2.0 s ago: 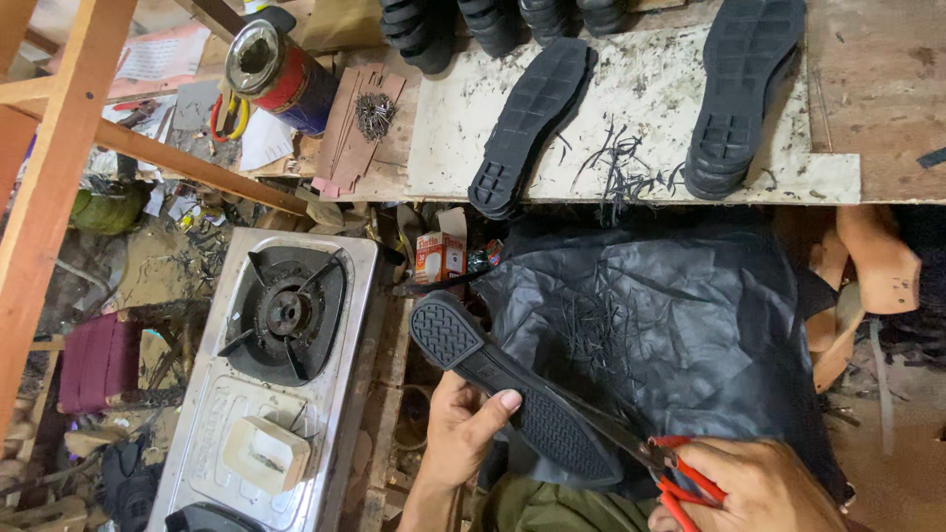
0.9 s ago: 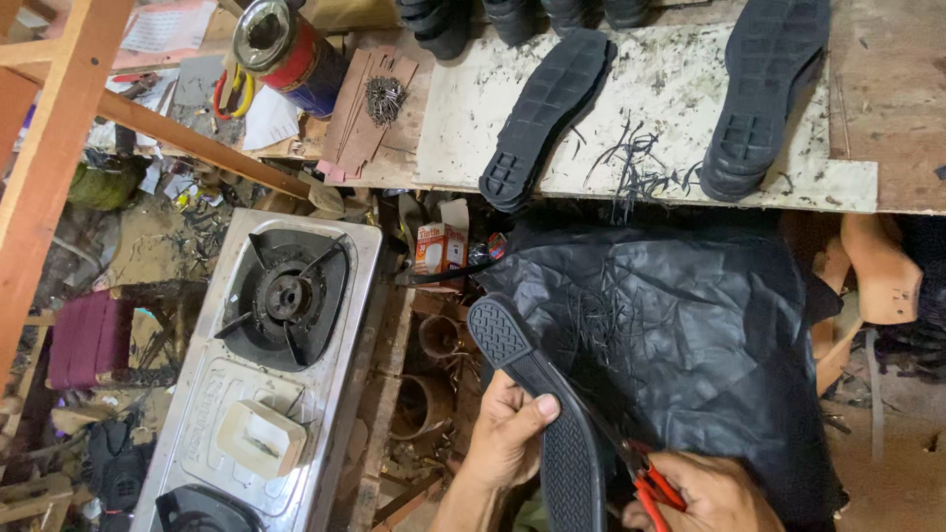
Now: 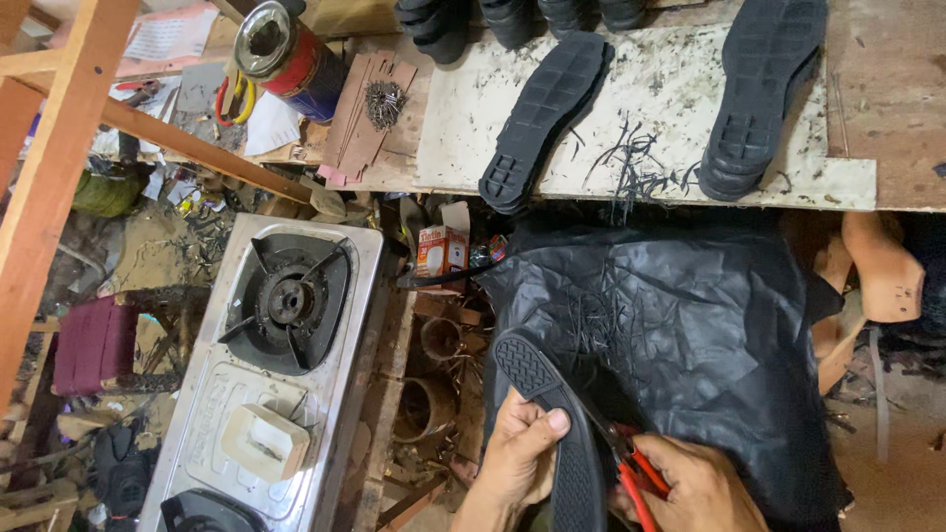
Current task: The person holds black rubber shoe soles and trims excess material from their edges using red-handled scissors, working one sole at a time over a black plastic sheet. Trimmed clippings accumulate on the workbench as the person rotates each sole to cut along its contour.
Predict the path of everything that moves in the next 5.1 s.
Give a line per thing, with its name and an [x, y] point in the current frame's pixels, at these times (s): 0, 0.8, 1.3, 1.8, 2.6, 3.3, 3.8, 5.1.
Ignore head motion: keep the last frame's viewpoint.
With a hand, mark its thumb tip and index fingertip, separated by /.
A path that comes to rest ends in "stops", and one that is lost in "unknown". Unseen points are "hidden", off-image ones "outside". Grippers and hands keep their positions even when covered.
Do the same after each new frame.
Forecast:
red-handled scissors: [618, 446] [614, 406] [646, 423] [660, 437] [702, 440] [651, 390] [674, 397] [649, 386]
black rubber shoe sole: [566, 429] [571, 410] [534, 409] [543, 418] [548, 408] [554, 434] [546, 448] [516, 377]
left hand: [563, 415]/[560, 357] [540, 384]/[547, 344] [529, 404]/[543, 368] [539, 428]/[559, 388] [538, 436]/[552, 367] [509, 355]/[595, 408] [514, 371]/[584, 424] [531, 392]/[533, 313]
right hand: [622, 481]/[619, 436] [600, 462]/[613, 390] [645, 486]/[653, 420] [678, 503]/[673, 422] [720, 512]/[726, 455] [651, 439]/[681, 379] [681, 455]/[703, 384] [645, 431]/[674, 413]

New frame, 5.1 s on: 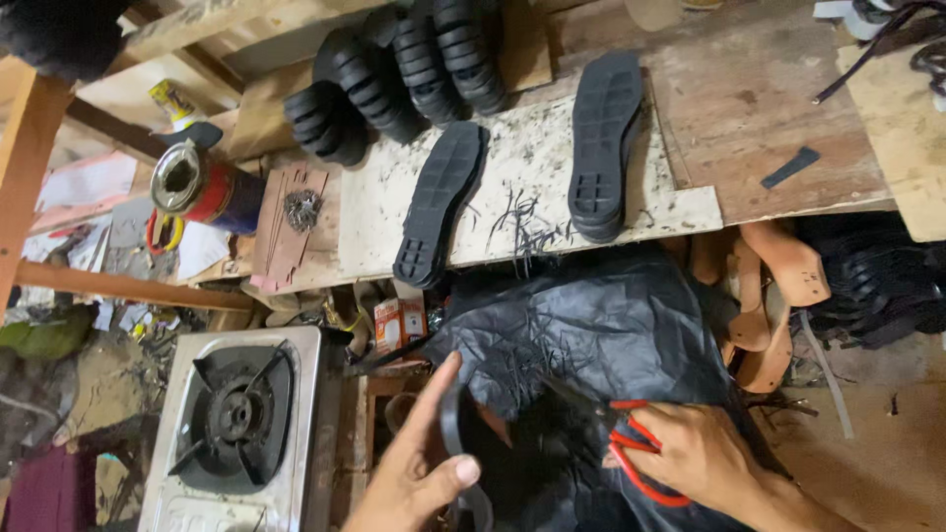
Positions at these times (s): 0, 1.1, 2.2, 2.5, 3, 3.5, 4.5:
red-handled scissors: [606, 415] [588, 423] [584, 421] [589, 420] [594, 411] [597, 409] [633, 464]
black rubber shoe sole: [460, 443] [607, 118] [604, 119] [609, 132] [606, 142] stops
black rubber shoe sole: [439, 198] [439, 198] [439, 198] [439, 198] [445, 188] [471, 280] [434, 373]
left hand: [473, 457]/[466, 376] [641, 190]/[598, 163] [627, 194]/[604, 166] [627, 210]/[608, 178] [453, 230]/[426, 210] [467, 332]/[487, 314] [481, 402]/[465, 365]
right hand: [612, 462]/[635, 437] [599, 454]/[612, 414] [593, 452]/[612, 417] [599, 452]/[616, 417] [607, 444]/[619, 409] [610, 442]/[620, 403] [645, 515]/[644, 472]

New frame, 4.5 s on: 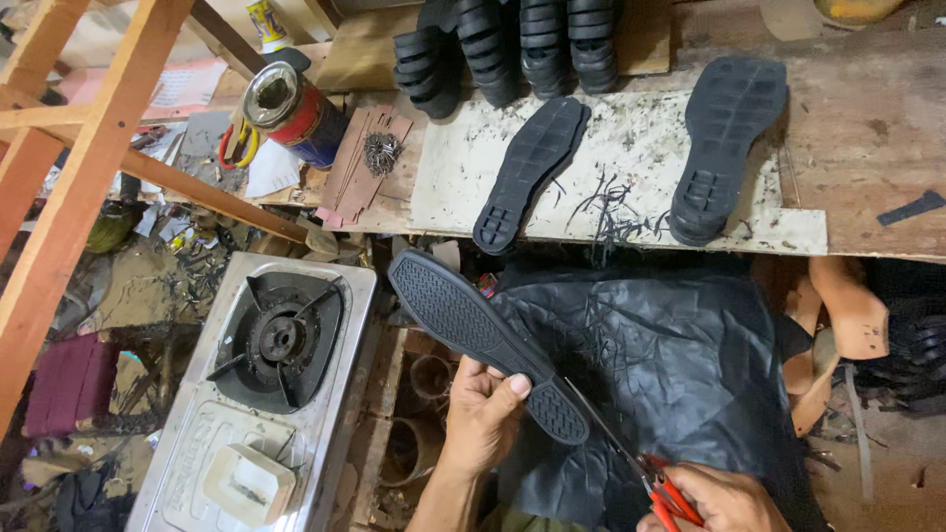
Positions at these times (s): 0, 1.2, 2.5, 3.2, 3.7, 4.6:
red-handled scissors: [646, 476] [634, 474] [623, 456] [616, 455] stops
black rubber shoe sole: [485, 340] [544, 402] [548, 408] [543, 410] [546, 409] [541, 417]
left hand: [523, 379]/[512, 340] [557, 411]/[555, 373] [544, 412]/[548, 381] [531, 421]/[540, 390] [535, 415]/[539, 378] [518, 406]/[525, 378]
right hand: [650, 527]/[656, 486] [636, 514]/[635, 464] [617, 504]/[627, 445] [607, 510]/[622, 453] [600, 505]/[618, 434] [614, 505]/[624, 446]

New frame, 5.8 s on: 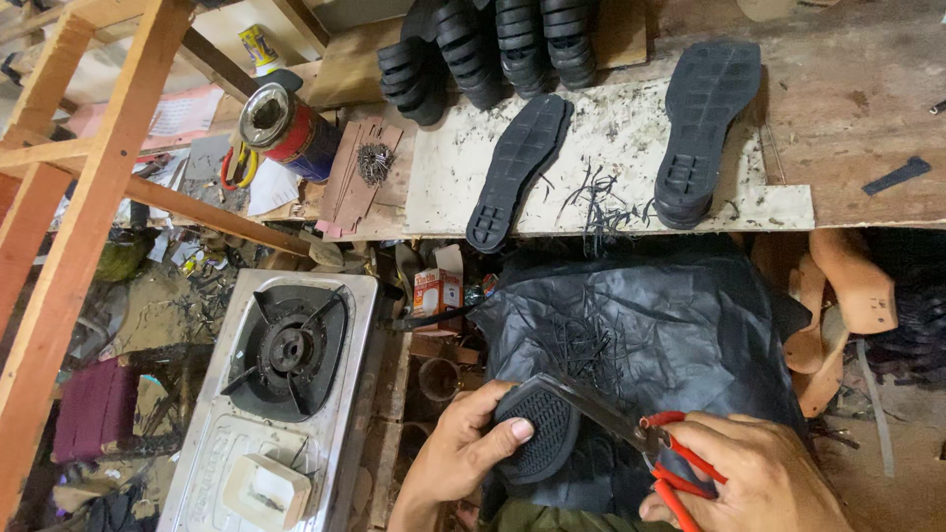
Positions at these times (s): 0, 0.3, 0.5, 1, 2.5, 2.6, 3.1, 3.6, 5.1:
red-handled scissors: [647, 440] [660, 455] [661, 443] [655, 383] [643, 471] [636, 466] [650, 476] [649, 469] [644, 485]
black rubber shoe sole: [535, 433] [535, 440] [541, 444] [567, 436] [477, 394] [485, 396] [497, 408] [485, 393] [524, 432]
left hand: [525, 426]/[536, 404] [522, 437]/[535, 418] [532, 443]/[548, 420] [596, 526]/[627, 489] [496, 419]/[481, 381] [505, 425]/[490, 386] [516, 443]/[508, 403] [485, 408]/[478, 372] [515, 431]/[510, 391]
right hand: [653, 510]/[656, 430] [668, 521]/[687, 488] [669, 506]/[680, 479] [626, 431]/[637, 413] [645, 528]/[643, 458] [641, 528]/[643, 456] outside/[649, 466] [657, 531]/[650, 467] outside/[639, 479]

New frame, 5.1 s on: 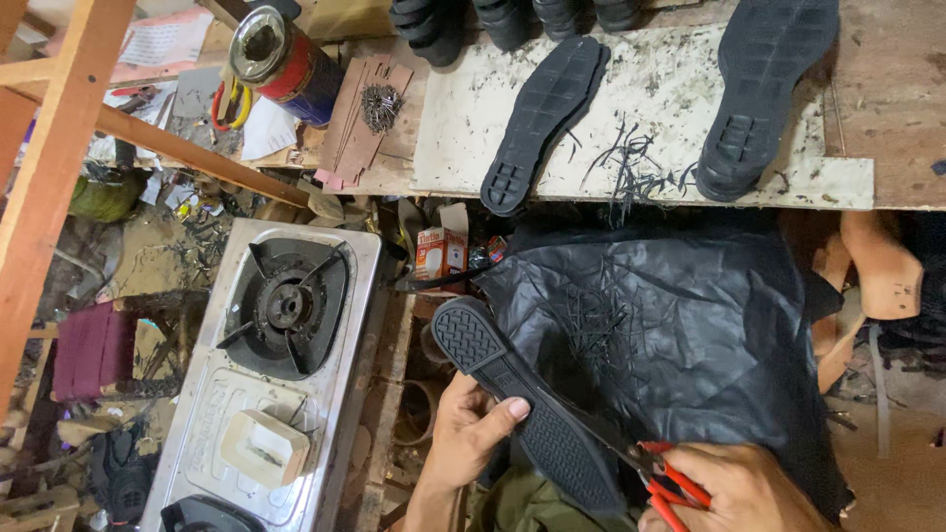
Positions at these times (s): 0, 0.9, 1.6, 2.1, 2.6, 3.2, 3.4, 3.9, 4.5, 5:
red-handled scissors: [645, 461] [632, 461] [629, 452] [638, 436] [637, 435] [619, 402] [635, 423] [665, 442] [683, 468] [688, 427]
black rubber shoe sole: [529, 405] [541, 402] [561, 409] [577, 417] [572, 406] [569, 410] [543, 419] [547, 431] [541, 443] [504, 407]
left hand: [520, 404]/[516, 362] [535, 400]/[532, 348] [559, 413]/[553, 359] [576, 429]/[575, 374] [549, 390]/[551, 345] [549, 400]/[564, 378] [530, 412]/[546, 389] [527, 442]/[551, 397] [534, 455]/[540, 418] [508, 449]/[504, 333]
right hand: [651, 518]/[639, 455] [642, 512]/[631, 471] [630, 481]/[623, 450] [638, 471]/[631, 440] [636, 492]/[634, 454] [606, 466]/[626, 388] [635, 487]/[642, 410] [686, 488]/[677, 431] [709, 515]/[709, 467] [698, 497]/[699, 426]

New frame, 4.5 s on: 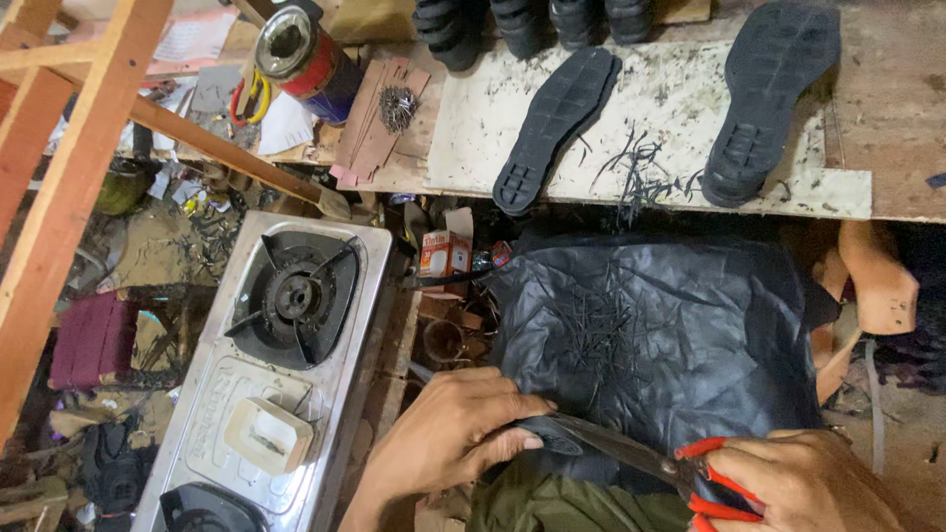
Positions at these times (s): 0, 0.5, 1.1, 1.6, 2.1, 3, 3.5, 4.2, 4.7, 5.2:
red-handled scissors: [680, 471] [686, 431] [649, 403] [666, 417] [679, 418] [638, 379] [617, 377] [599, 386] [669, 385] [664, 404]
black rubber shoe sole: [544, 434] [509, 398] [546, 432] [537, 454] [533, 465] [512, 361] [770, 50] [758, 95] stops
left hand: [537, 445]/[543, 410] [512, 437]/[510, 327] [502, 351]/[574, 333] [519, 365]/[581, 348] [525, 377]/[581, 371] [498, 391]/[492, 319] [732, 160]/[709, 128] [765, 184]/[765, 158] [610, 337]/[614, 308] [638, 424]/[655, 396]
right hand: [705, 519]/[706, 472] [695, 500]/[697, 431] [651, 452]/[672, 389] [673, 471]/[696, 411] [686, 492]/[691, 418] [619, 416]/[633, 400] [606, 416]/[623, 392] [604, 416]/[615, 386] [631, 413]/[648, 383] [634, 435]/[649, 398]

